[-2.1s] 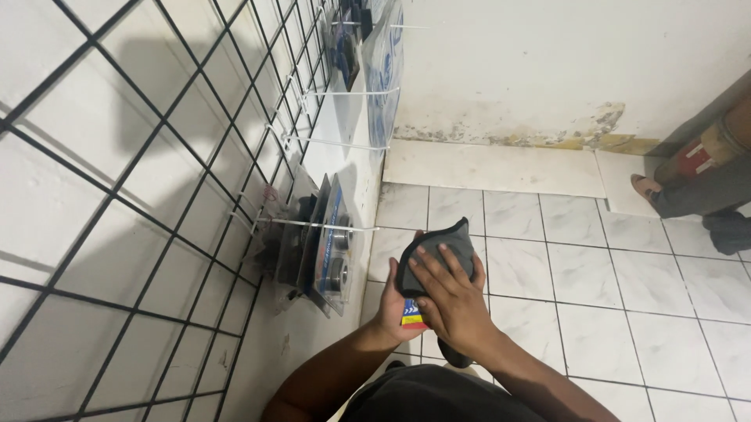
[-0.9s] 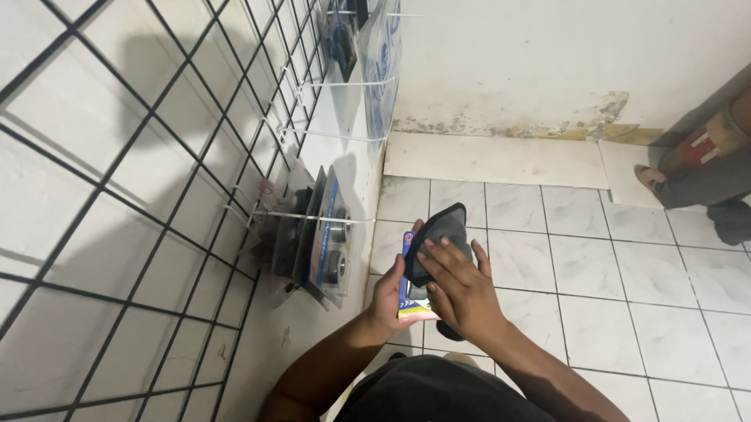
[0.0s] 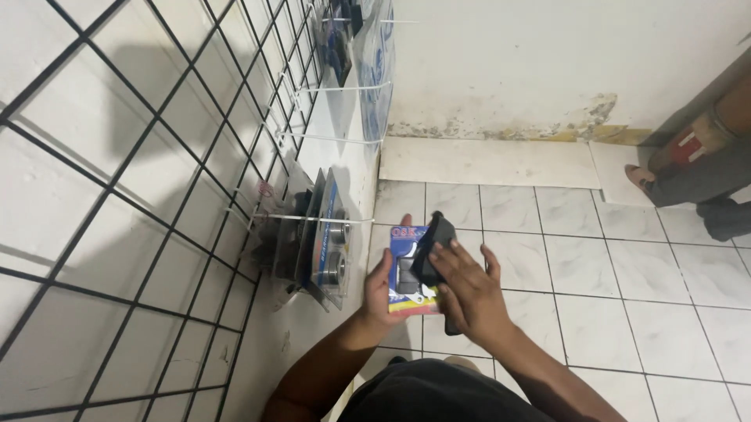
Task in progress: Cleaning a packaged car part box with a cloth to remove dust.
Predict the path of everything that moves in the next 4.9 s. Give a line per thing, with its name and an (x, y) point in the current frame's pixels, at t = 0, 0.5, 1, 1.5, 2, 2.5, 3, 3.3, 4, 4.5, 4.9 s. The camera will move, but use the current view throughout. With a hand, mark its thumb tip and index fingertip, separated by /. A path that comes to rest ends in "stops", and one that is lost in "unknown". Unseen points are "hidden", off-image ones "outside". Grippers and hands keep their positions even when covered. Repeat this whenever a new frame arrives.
blue brake pad blister pack: (412, 273) (429, 282) (425, 274) (428, 272) (425, 245) (434, 221) (431, 227) (430, 225) (424, 216) (423, 218) (422, 229)
gray and yellow cloth: (435, 252) (446, 243) (455, 295) (453, 305) (468, 263) (437, 263) (424, 273) (424, 272) (424, 267) (427, 266) (426, 283)
left hand: (382, 242)/(422, 225) (403, 260)/(426, 229) (395, 243)/(440, 235) (408, 262)/(421, 249) (404, 245)/(422, 232) (386, 249)/(432, 249) (386, 255)/(435, 253) (387, 256)/(436, 253) (371, 250)/(424, 241) (377, 253)/(430, 247) (362, 242)/(404, 232)
right hand: (440, 284)/(428, 255) (454, 256)/(457, 213) (456, 257)/(455, 278) (453, 248)/(447, 269) (503, 239)/(491, 229) (414, 283)/(415, 246) (420, 266)/(428, 253) (422, 265)/(428, 250) (416, 276)/(403, 252) (409, 280)/(415, 234) (422, 299)/(407, 292)

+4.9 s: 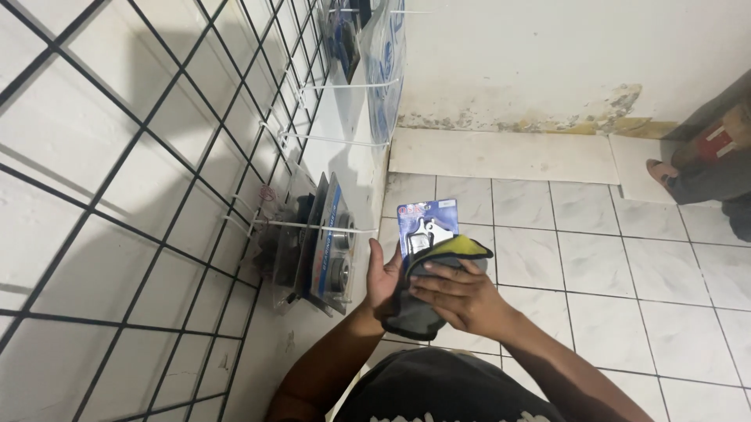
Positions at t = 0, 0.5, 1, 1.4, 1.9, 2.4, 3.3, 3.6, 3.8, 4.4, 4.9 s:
blue brake pad blister pack: (428, 229) (434, 215) (439, 224) (436, 238) (438, 234) (429, 235) (432, 243) (428, 238) (433, 241) (434, 246) (433, 250)
gray and yellow cloth: (432, 285) (429, 273) (436, 272) (434, 281) (448, 292) (446, 296) (453, 298) (451, 294) (444, 297) (466, 298) (465, 300)
left hand: (368, 242)/(410, 232) (378, 240)/(420, 232) (380, 234)/(432, 234) (380, 238)/(425, 235) (384, 239)/(425, 233) (376, 239)/(418, 229) (404, 248)/(430, 248) (396, 246)/(424, 242) (403, 248)/(434, 250) (401, 244)/(436, 244) (402, 242)/(435, 242)
right hand: (428, 302)/(413, 294) (424, 298)/(410, 263) (426, 286)/(415, 280) (427, 303)/(411, 293) (443, 304)/(423, 294) (450, 304)/(429, 291) (458, 314)/(435, 303) (449, 317)/(427, 293) (449, 318)/(419, 290) (466, 306)/(446, 299) (481, 299)/(462, 292)

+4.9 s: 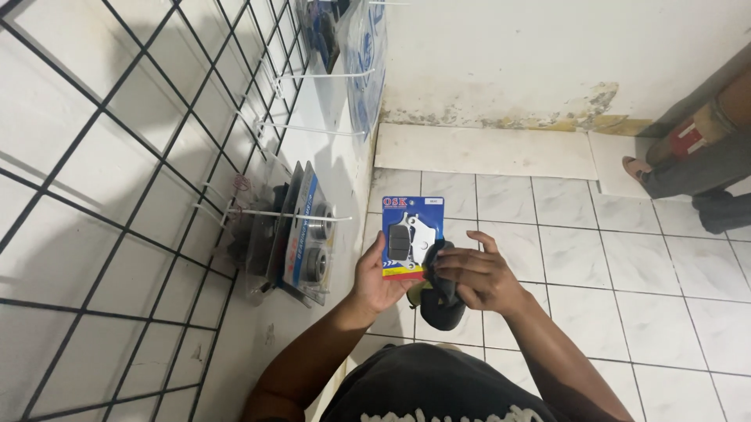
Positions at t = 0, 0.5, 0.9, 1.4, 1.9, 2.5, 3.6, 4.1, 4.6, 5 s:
blue brake pad blister pack: (412, 237) (411, 239) (414, 240) (423, 242) (407, 240) (410, 244) (421, 251) (422, 238) stops
gray and yellow cloth: (441, 285) (439, 264) (438, 278) (440, 280) (433, 260) (435, 256) (447, 246) (451, 239) (448, 237) (448, 232)
left hand: (380, 228)/(414, 229) (381, 230)/(411, 230) (384, 232)/(416, 233) (390, 237)/(423, 237) (387, 243)/(417, 241) (389, 241)/(430, 235) (432, 283)/(418, 255) (424, 265)/(416, 228) stops
right hand: (457, 283)/(439, 277) (444, 277)/(433, 269) (450, 275)/(439, 266) (454, 290)/(437, 271) (425, 282)/(414, 248) (418, 265)/(456, 206) (442, 246)/(456, 191) (445, 236)/(472, 189) (442, 237)/(467, 180) (442, 238)/(465, 176)

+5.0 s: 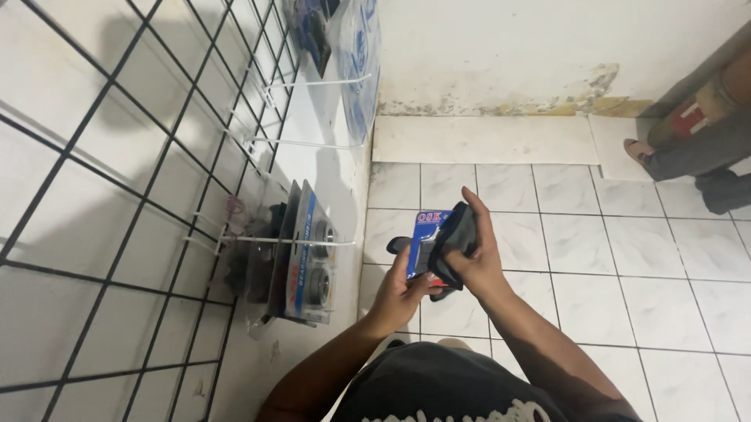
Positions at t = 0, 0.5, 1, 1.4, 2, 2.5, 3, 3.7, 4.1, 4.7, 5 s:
blue brake pad blister pack: (425, 244) (423, 246) (424, 250) (428, 258) (431, 260) (435, 264) (430, 260) (428, 255) (428, 257) (434, 259) (437, 260)
gray and yellow cloth: (453, 244) (451, 246) (455, 258) (458, 264) (463, 263) (464, 262) (460, 262) (458, 259) (456, 263) (466, 263) (468, 262)
left hand: (431, 276)/(417, 237) (429, 276)/(415, 240) (425, 275)/(411, 239) (423, 275)/(415, 240) (427, 280)/(419, 244) (430, 284)/(428, 249) (426, 280)/(423, 246) (424, 274)/(416, 239) (424, 277)/(418, 240) (430, 281)/(424, 245) (431, 283)/(429, 250)
right hand: (448, 250)/(468, 186) (447, 254)/(465, 189) (444, 272)/(472, 196) (445, 284)/(470, 203) (459, 271)/(481, 204) (453, 261)/(476, 200) (448, 267)/(472, 199) (452, 274)/(481, 203) (455, 278)/(477, 206) (453, 262)/(477, 201) (454, 263)/(474, 204)

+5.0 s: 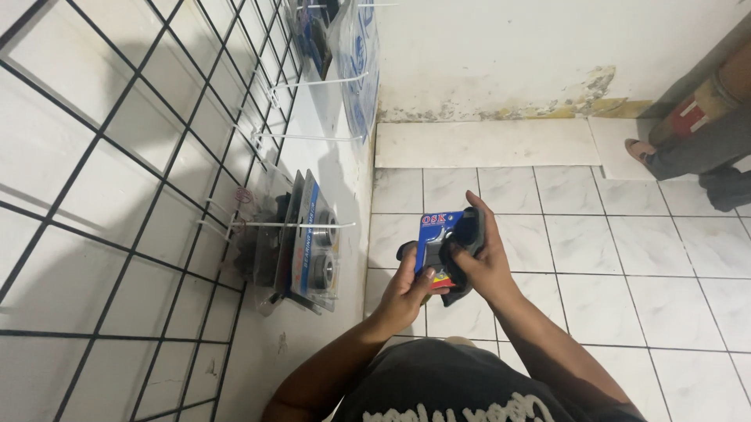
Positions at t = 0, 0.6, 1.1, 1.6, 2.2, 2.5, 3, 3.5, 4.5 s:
blue brake pad blister pack: (435, 249) (429, 245) (430, 246) (437, 253) (435, 254) (438, 254) (444, 260) (454, 279) (449, 284)
left hand: (430, 271)/(428, 239) (423, 263)/(422, 232) (425, 265)/(423, 233) (432, 275)/(427, 239) (429, 268)/(417, 227) (429, 269)/(416, 228) (435, 274)/(426, 231) (447, 283)/(441, 240) (436, 276)/(432, 257)
right hand: (452, 250)/(469, 192) (437, 269)/(483, 189) (447, 275)/(484, 196) (453, 259)/(476, 199) (463, 245)/(464, 237) (463, 241)/(465, 235) (457, 239)/(465, 235) (465, 254)/(455, 239) (465, 254)/(452, 233)

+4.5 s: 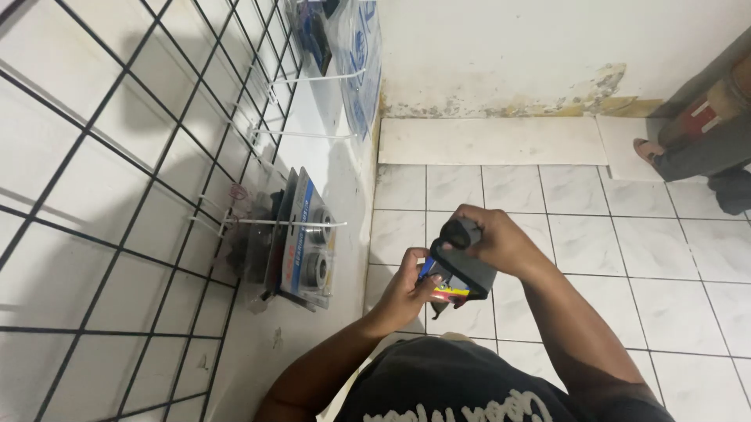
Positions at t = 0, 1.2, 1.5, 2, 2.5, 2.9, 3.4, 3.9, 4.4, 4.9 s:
blue brake pad blister pack: (448, 282) (429, 244) (440, 245) (434, 231) (441, 242) (442, 245) (440, 273) (424, 242) (437, 242) (445, 229)
gray and yellow cloth: (465, 258) (463, 254) (471, 252) (454, 256) (468, 248) (470, 248) (466, 259) (460, 269) (471, 266) (473, 240)
left hand: (435, 275)/(432, 256) (419, 258)/(420, 240) (428, 264)/(434, 257) (424, 266)/(427, 249) (429, 268)/(422, 225) (428, 268)/(422, 227) (436, 273)/(435, 259) (417, 253)/(415, 240) (417, 245)/(422, 234) (433, 246)/(435, 241)
right hand: (464, 253)/(452, 232) (453, 228)/(455, 225) (465, 213)/(467, 222) (438, 250)/(451, 219) (463, 219)/(467, 227) (464, 220)/(470, 223) (447, 238)/(456, 237) (455, 244)/(459, 245) (468, 235)/(468, 236) (453, 237)/(480, 199)

